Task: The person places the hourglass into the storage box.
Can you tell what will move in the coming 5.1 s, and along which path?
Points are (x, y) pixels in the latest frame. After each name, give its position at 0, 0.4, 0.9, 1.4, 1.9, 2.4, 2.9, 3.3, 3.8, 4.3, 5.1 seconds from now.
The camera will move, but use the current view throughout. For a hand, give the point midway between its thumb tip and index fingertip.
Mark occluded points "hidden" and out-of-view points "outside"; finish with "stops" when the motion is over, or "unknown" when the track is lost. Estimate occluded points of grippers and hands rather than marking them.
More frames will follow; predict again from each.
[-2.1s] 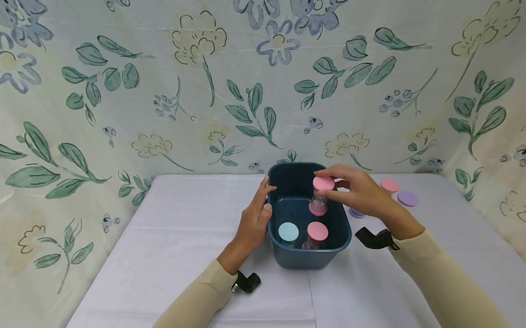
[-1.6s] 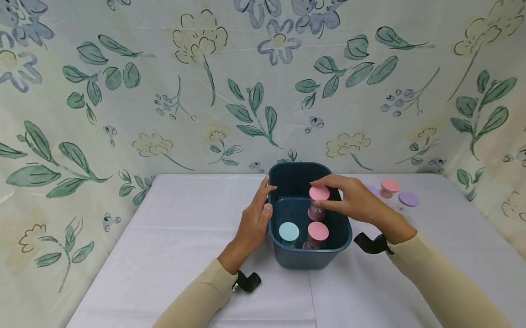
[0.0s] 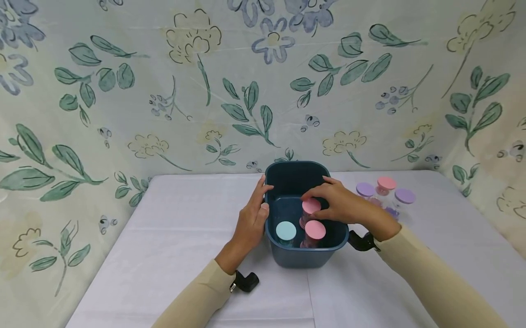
right hand: (311, 208) (311, 209) (312, 210) (312, 209) (311, 208) (310, 204) (322, 196) (331, 192) (346, 191) (353, 189) (365, 186)

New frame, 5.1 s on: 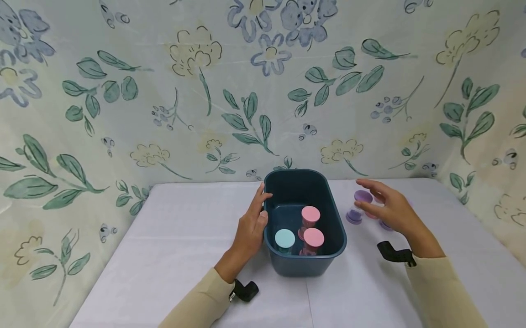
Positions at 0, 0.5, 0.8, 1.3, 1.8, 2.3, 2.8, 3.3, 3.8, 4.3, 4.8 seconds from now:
purple hourglass: (358, 207) (358, 207) (358, 207) (357, 208) (357, 206) (355, 205) (350, 202) (351, 199) (346, 196) (347, 190) (349, 184)
right hand: (362, 192) (365, 196) (365, 196) (366, 197) (366, 198) (364, 198) (362, 196) (363, 192) (362, 186) (364, 180) (367, 177)

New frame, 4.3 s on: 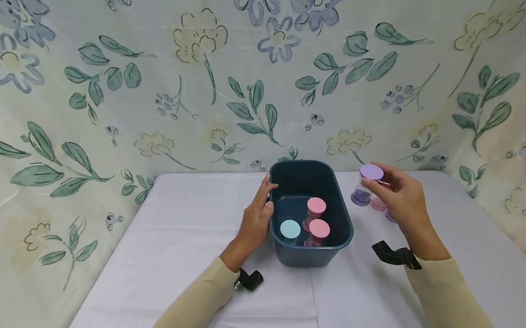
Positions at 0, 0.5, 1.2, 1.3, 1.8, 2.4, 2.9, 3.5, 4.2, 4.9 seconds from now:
purple hourglass: (366, 185) (367, 182) (358, 185) (354, 186) (332, 186) (313, 188) (304, 191) (300, 196) (294, 205) (293, 210)
right hand: (373, 173) (377, 170) (367, 173) (363, 173) (340, 175) (322, 177) (314, 182) (308, 188) (299, 199) (298, 205)

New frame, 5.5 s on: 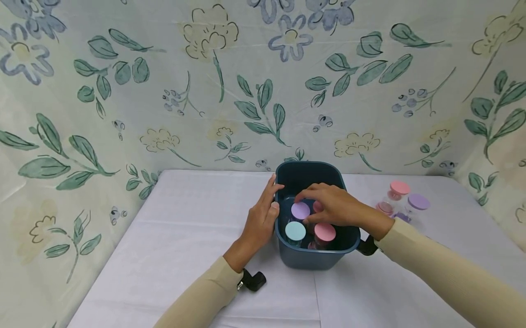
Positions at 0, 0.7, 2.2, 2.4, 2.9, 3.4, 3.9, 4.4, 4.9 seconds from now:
right hand: (303, 212) (302, 210) (317, 196) (323, 195) (336, 192) (357, 189) (382, 190) (410, 192) (423, 192)

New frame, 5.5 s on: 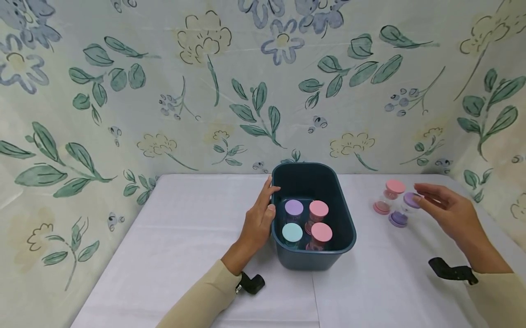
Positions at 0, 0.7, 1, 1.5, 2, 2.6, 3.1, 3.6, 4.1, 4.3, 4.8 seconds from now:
purple hourglass: (406, 210) (407, 209) (406, 208) (406, 209) (404, 206) (399, 205) (390, 198) (379, 192) (366, 189) (363, 185) (357, 176)
right hand: (421, 194) (419, 198) (418, 199) (418, 201) (416, 197) (411, 195) (402, 188) (390, 181) (378, 177) (375, 173) (369, 164)

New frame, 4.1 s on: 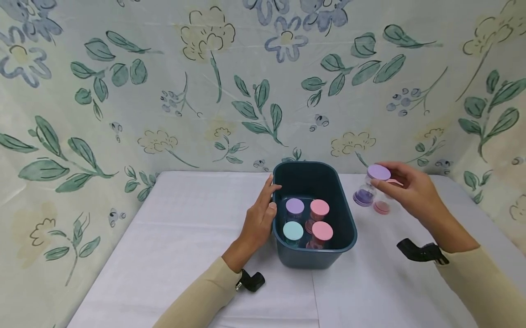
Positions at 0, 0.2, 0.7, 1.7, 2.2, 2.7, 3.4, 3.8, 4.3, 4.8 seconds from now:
purple hourglass: (371, 185) (368, 181) (362, 173) (340, 167) (325, 172) (313, 179) (302, 186) (299, 188) stops
right hand: (379, 174) (377, 170) (371, 161) (348, 154) (329, 162) (317, 172) (309, 181) (306, 183) (302, 185) (303, 186)

